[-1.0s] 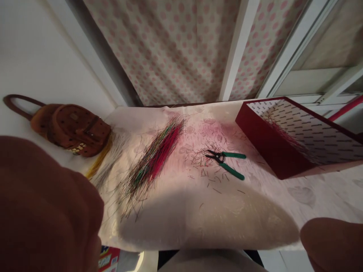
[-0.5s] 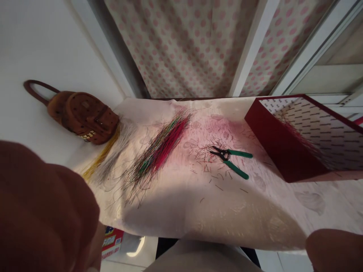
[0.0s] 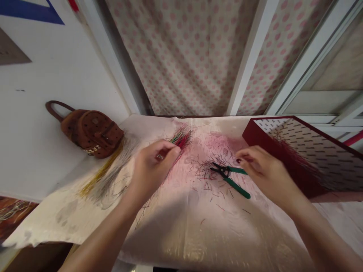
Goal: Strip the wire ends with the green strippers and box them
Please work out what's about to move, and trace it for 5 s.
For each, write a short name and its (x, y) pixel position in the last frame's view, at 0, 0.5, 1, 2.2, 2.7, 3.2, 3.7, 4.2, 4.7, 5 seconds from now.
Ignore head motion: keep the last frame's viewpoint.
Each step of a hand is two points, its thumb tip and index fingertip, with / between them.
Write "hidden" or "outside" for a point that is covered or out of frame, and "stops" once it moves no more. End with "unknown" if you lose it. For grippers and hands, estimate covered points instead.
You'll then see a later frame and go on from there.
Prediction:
green-handled wire strippers: (225, 172) (224, 174) (221, 164) (232, 152) (229, 153) (224, 154) (216, 161) (222, 163) (221, 171) (220, 172)
thin red wire: hidden hidden hidden hidden (169, 124) (187, 139) (209, 159) stops
left hand: (176, 152)/(178, 156) (184, 157)/(184, 157) (180, 146)/(181, 148) (185, 149)/(185, 150) (166, 119)/(169, 120) unknown
right hand: (243, 163)/(237, 160) (236, 173)/(233, 172) (232, 169)/(232, 171) (245, 160)/(248, 164) (242, 161)/(245, 166) (238, 162)/(241, 168) (223, 169)/(221, 169) (221, 172)/(214, 168) (218, 175)/(215, 177) (217, 177)/(215, 183)

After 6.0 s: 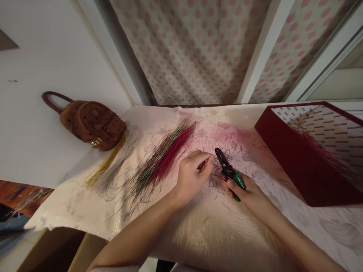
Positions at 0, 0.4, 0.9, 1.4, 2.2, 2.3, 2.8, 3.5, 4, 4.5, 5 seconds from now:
thin red wire: (212, 156) (213, 155) (212, 155) (211, 156) (212, 153) (214, 157) (209, 152) (204, 151) (198, 149) stops
left hand: (213, 158)/(213, 168) (214, 158)/(216, 159) (213, 158)/(214, 161) (210, 160)/(212, 164) (212, 157)/(205, 169) (212, 157)/(205, 168) (208, 151)/(208, 162) (207, 149)/(201, 162) (203, 148)/(198, 160) stops
right hand: (223, 178)/(224, 184) (225, 178)/(226, 183) (222, 179)/(223, 186) (222, 180)/(223, 191) (228, 177)/(226, 176) (229, 177)/(227, 175) (227, 179)/(226, 181) (227, 180)/(229, 182) (227, 177)/(227, 177) unknown

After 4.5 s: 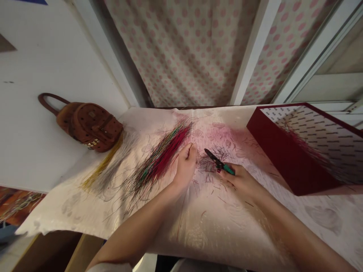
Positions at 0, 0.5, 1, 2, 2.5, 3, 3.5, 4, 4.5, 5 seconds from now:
green-handled wire strippers: (221, 163) (220, 163) (220, 163) (223, 163) (223, 163) (222, 164) (225, 168) (223, 166) (240, 148) (243, 148)
thin red wire: (193, 145) (193, 145) (193, 145) (193, 144) (206, 151) (207, 151) (211, 156) (199, 146) (197, 160) (208, 169)
left hand: (199, 143)/(193, 156) (198, 144)/(194, 156) (198, 144)/(193, 156) (197, 143)/(194, 148) (208, 151)/(206, 160) (208, 152)/(206, 161) (210, 155)/(216, 162) (201, 146)/(199, 160) (196, 141)/(194, 157) (207, 149)/(204, 163)

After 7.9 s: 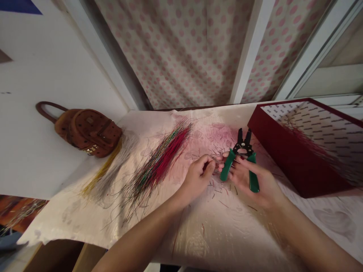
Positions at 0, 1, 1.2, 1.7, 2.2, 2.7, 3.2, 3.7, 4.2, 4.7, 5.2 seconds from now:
green-handled wire strippers: (243, 150) (223, 163) (220, 165) (219, 168) (217, 169) (216, 170) (218, 169) (221, 168) (221, 168) (220, 170) (223, 169)
thin red wire: (214, 161) (202, 153) (204, 153) stops
left hand: (215, 163)/(215, 170) (205, 154)/(205, 161) (205, 155)/(207, 160) (205, 156)/(205, 162) (204, 156)/(203, 165) (204, 155)/(202, 166) (204, 156)/(204, 165) (205, 156)/(205, 162) (205, 158)/(206, 164) (206, 158)/(205, 167) (206, 156)/(202, 166)
right hand: (236, 156)/(228, 156) (220, 171)/(215, 172) (218, 174)/(213, 175) (216, 176)/(213, 178) (215, 177)/(211, 180) (214, 177)/(213, 184) (216, 178)/(215, 178) (221, 176)/(220, 178) (219, 177)/(221, 180) (221, 176)/(220, 179) (224, 176)/(223, 176)

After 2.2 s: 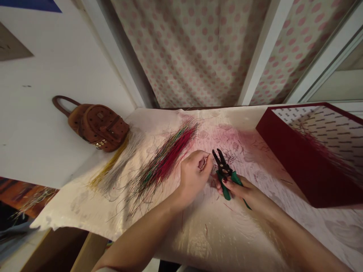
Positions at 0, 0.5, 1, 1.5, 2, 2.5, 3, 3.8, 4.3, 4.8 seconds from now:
green-handled wire strippers: (225, 171) (224, 172) (224, 171) (227, 170) (228, 170) (227, 172) (230, 171) (229, 173) (276, 153) (235, 169)
thin red wire: (210, 155) (211, 155) (211, 156) (211, 155) (212, 155) (212, 157) (211, 156) (209, 153) (195, 149) (205, 165)
left hand: (211, 157)/(209, 166) (211, 156)/(208, 166) (211, 157)/(210, 166) (211, 157)/(212, 163) (212, 159)/(213, 165) (213, 159)/(211, 168) (213, 157)/(209, 167) (212, 153)/(209, 167) (197, 142)/(194, 156) (210, 152)/(204, 162)
right hand: (222, 179)/(217, 181) (220, 179)/(218, 185) (222, 180)/(220, 180) (226, 178)/(226, 180) (225, 179)/(226, 182) (226, 179)/(226, 182) (229, 178)/(228, 178) (228, 181)/(231, 186) (263, 160)/(263, 160) (231, 171)/(232, 163)

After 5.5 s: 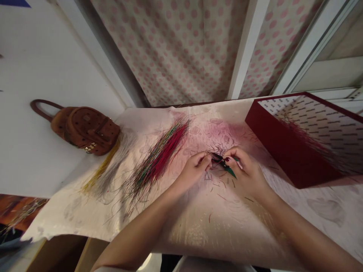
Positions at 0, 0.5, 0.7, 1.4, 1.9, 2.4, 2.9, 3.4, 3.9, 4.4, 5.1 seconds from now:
thin red wire: (212, 156) (217, 163) (217, 164) (215, 162) (216, 162) (216, 162) (216, 161) (217, 161) (220, 165) (220, 163) (217, 159)
left hand: (213, 156)/(210, 167) (217, 165)/(215, 175) (216, 168)/(213, 175) (214, 162)/(219, 163) (213, 162)/(215, 167) (214, 163)/(215, 169) (215, 160)/(218, 169) (216, 162)/(220, 169) (220, 167)/(218, 169) (221, 166)/(219, 168) (219, 159)/(214, 162)
right hand: (227, 157)/(225, 160) (222, 162)/(220, 166) (221, 162)/(220, 166) (222, 161)/(220, 163) (222, 161)/(220, 164) (220, 161)/(219, 165) (224, 159)/(223, 163) (221, 161)/(221, 165) (220, 160)/(226, 168) (222, 162)/(229, 168) (220, 164)/(219, 166)

